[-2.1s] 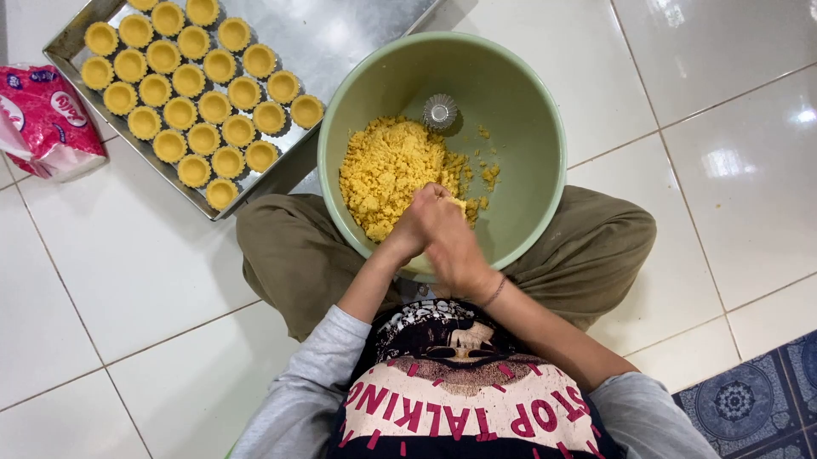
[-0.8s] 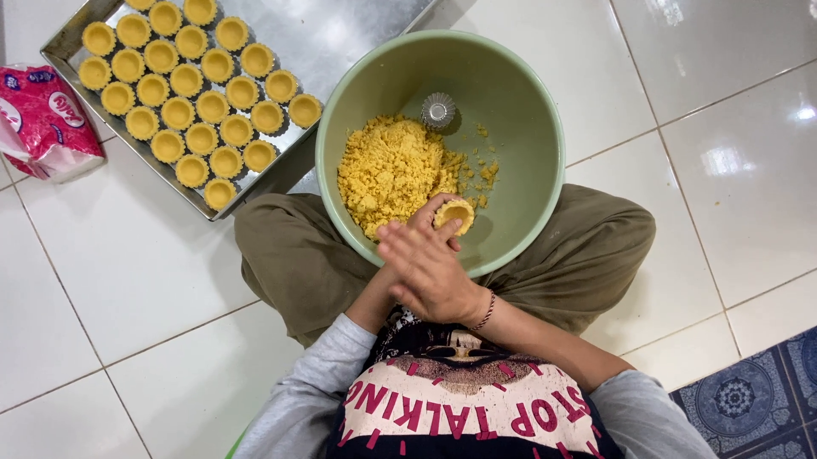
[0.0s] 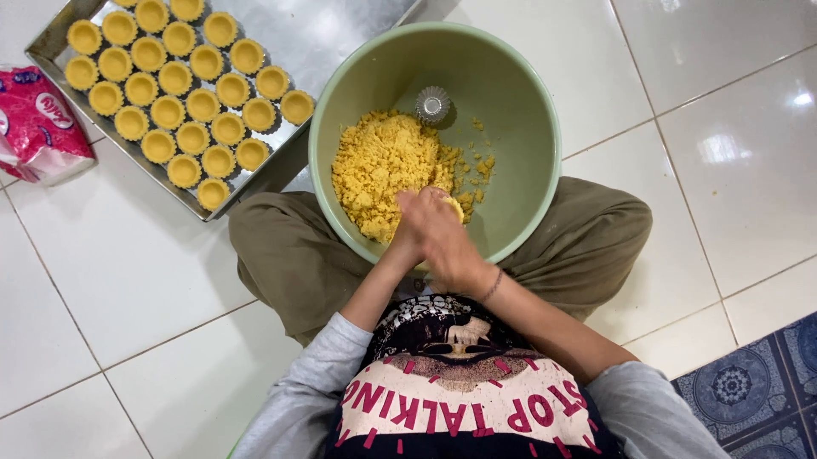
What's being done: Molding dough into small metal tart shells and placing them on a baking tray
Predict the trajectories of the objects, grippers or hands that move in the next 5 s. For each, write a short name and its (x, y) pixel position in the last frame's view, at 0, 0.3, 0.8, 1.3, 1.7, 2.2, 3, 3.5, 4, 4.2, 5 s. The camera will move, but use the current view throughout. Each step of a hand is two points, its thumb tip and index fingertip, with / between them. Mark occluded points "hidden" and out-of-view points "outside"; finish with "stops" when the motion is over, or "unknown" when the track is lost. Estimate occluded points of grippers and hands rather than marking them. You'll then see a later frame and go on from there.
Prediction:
left hand: (454, 218)/(452, 201) (445, 214)/(450, 196) (447, 219)/(454, 196) (445, 210)/(447, 190) (442, 217)/(453, 188) (451, 215)/(455, 188) (449, 218)/(454, 200) (458, 223)/(458, 197) (444, 196)/(445, 183) (419, 184)/(445, 171) (443, 224)/(444, 171)
right hand: (419, 240)/(399, 201) (452, 202)/(448, 163) (458, 208)/(450, 161) (448, 217)/(442, 168) (453, 204)/(450, 160) (385, 255)/(374, 225) (448, 197)/(445, 154) (437, 229)/(422, 175) (491, 181)/(502, 147) (447, 212)/(456, 173) (446, 203)/(448, 188)

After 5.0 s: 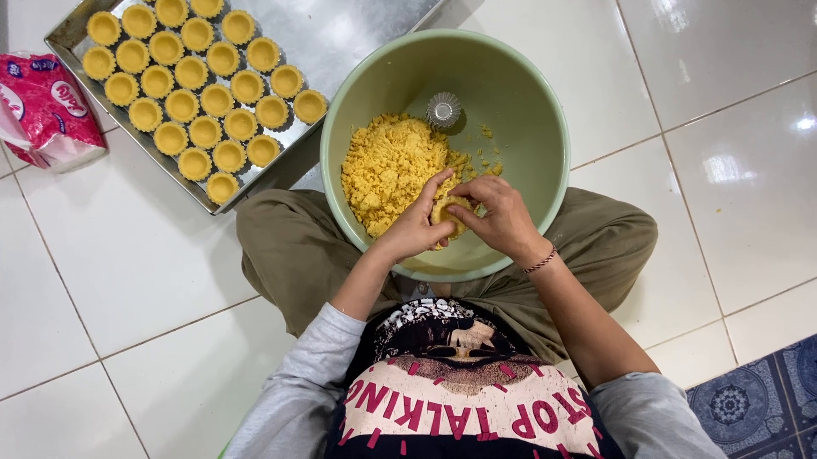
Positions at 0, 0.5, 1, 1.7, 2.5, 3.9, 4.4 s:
dough-lined fluted tart mold: (452, 214) (451, 201) (459, 201) (460, 206) (458, 198) (463, 191) (463, 201)
left hand: (446, 226)/(449, 173) (430, 187)/(442, 161) (439, 172)/(467, 160) (411, 164)/(462, 155) (410, 161)/(462, 145) (412, 162)/(457, 135) (416, 162)/(471, 141)
right hand: (450, 205)/(453, 190) (461, 196)/(465, 184) (487, 178)/(472, 134) (439, 233)/(439, 174) (458, 188)/(458, 168) (464, 229)/(462, 152) (461, 197)/(460, 171)

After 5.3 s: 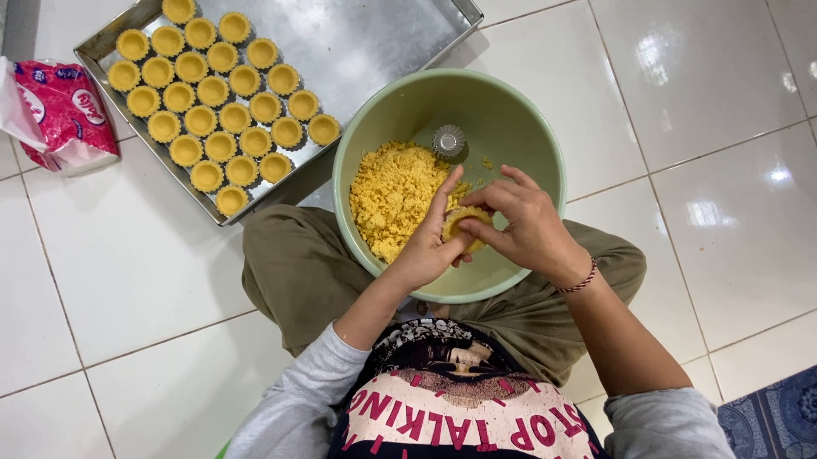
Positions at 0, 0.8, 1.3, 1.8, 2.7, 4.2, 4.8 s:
dough-lined fluted tart mold: (467, 228) (466, 236) (454, 241) (466, 230) (447, 212) (455, 216) (464, 212)
left hand: (468, 231)/(455, 167) (455, 242)/(459, 180) (442, 202)/(470, 183) (459, 249)/(454, 174) (415, 182)/(452, 164) (405, 185)/(456, 168) (457, 215)/(457, 155)
right hand: (466, 226)/(466, 206) (464, 227)/(472, 217) (471, 227)/(465, 195) (462, 228)/(467, 211) (455, 186)/(438, 139) (444, 252)/(451, 178) (466, 207)/(465, 187)

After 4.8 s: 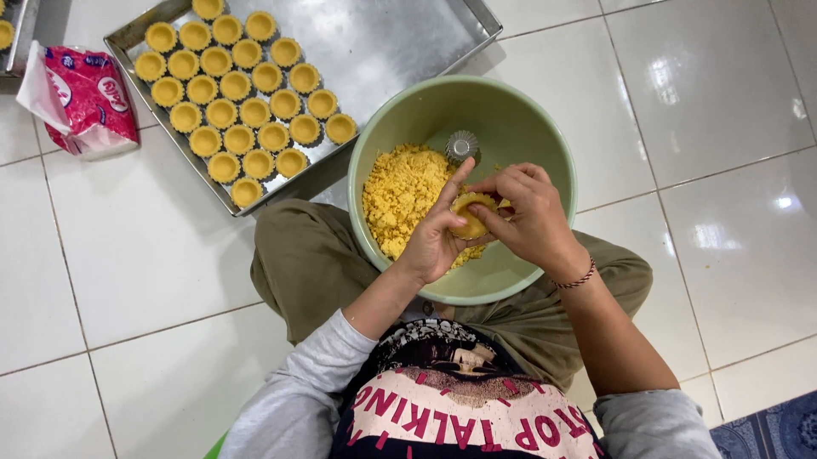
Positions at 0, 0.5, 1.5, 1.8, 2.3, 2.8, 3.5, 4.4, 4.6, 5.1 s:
left hand: (466, 218)/(468, 159) (476, 233)/(469, 163) (430, 187)/(478, 177) (473, 244)/(465, 169) (439, 183)/(475, 168) (428, 183)/(477, 176) (470, 206)/(471, 157) (469, 223)/(485, 172) (468, 227)/(476, 162) (469, 238)/(478, 168)
right hand: (475, 210)/(475, 190) (472, 221)/(477, 206) (493, 199)/(492, 176) (471, 222)/(473, 199) (470, 199)/(470, 146) (448, 242)/(465, 161) (477, 204)/(478, 182) (466, 216)/(470, 198) (473, 210)/(479, 194) (471, 219)/(474, 203)

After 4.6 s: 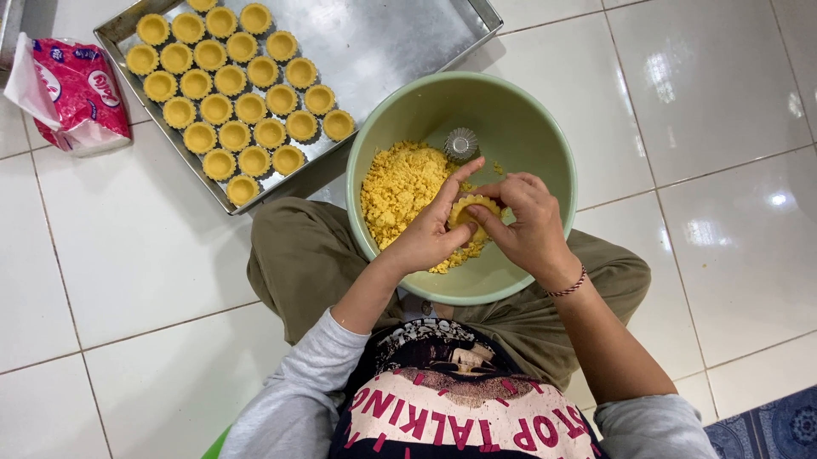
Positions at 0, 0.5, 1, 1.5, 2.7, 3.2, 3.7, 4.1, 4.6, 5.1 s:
dough-lined fluted tart mold: (474, 218) (475, 223) (460, 219) (447, 204) hidden hidden hidden hidden hidden hidden
green plastic mixing bowl: (461, 187) (461, 187) (461, 187) (461, 187) (564, 310) (495, 217) (460, 184) (465, 189) (463, 182) (457, 179)
left hand: (467, 228)/(476, 163) (469, 239)/(478, 168) (434, 180)/(478, 167) (393, 168)/(456, 160) (496, 249)/(504, 228) (430, 175)/(433, 144) (372, 139)/(372, 115) (374, 149)/(373, 125) (374, 139)/(375, 117) (373, 141)/(370, 117)
right hand: (472, 211)/(478, 195) (471, 220)/(473, 204) (512, 199)/(496, 157) (440, 235)/(441, 170) unknown

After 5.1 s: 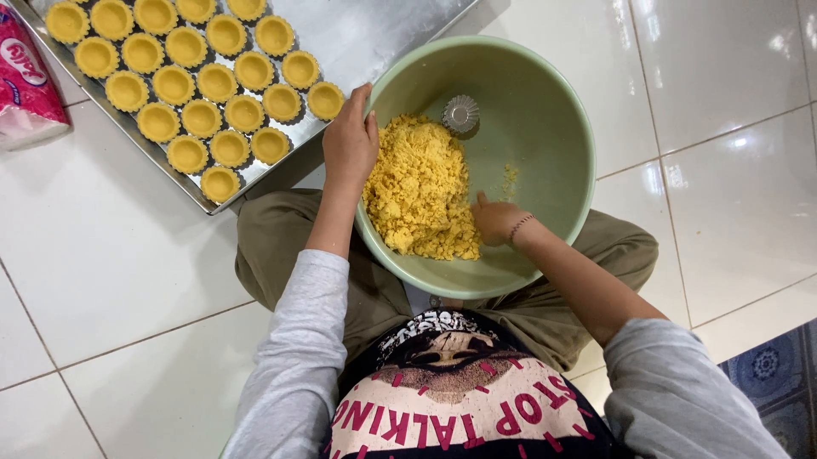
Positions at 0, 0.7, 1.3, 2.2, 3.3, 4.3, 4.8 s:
handful of yellow dough: hidden hidden hidden (469, 270) (480, 217) (482, 235) (484, 231)
left hand: (370, 116)/(366, 88) (369, 106)/(363, 89) (367, 102)/(361, 83) (363, 100)/(359, 78) (484, 242)/(472, 214) (509, 236)/(503, 232) (434, 196)/(443, 176)
right hand: (494, 222)/(480, 202) (498, 177)/(498, 146) (440, 251)/(450, 257) (455, 267)/(467, 268) (473, 219)/(474, 209) (518, 208)/(472, 220) (473, 213)/(470, 232)

